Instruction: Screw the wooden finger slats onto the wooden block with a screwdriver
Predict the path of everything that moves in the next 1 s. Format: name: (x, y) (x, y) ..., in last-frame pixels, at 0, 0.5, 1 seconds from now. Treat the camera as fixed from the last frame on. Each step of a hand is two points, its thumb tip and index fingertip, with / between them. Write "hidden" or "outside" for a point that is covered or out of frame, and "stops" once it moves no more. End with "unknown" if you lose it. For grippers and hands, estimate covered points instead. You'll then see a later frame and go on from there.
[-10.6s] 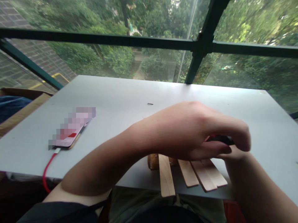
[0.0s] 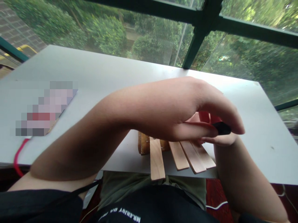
black-handled screwdriver: (220, 128) (217, 125) (212, 121)
left hand: (218, 130)/(241, 135) (231, 133)/(238, 130) (205, 121)/(241, 139)

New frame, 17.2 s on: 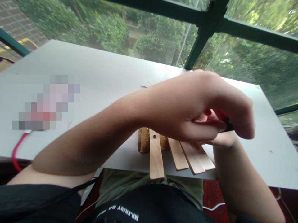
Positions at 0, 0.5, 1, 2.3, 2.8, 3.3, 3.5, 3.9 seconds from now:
black-handled screwdriver: (226, 126) (232, 131) (225, 124) hidden hidden hidden hidden hidden
left hand: (223, 128)/(249, 148) (237, 139)/(245, 145) (243, 141)/(238, 140) (211, 153)/(218, 154) (219, 164)/(221, 163) (231, 148)/(231, 142) (228, 156)/(224, 140) (227, 141)/(225, 138)

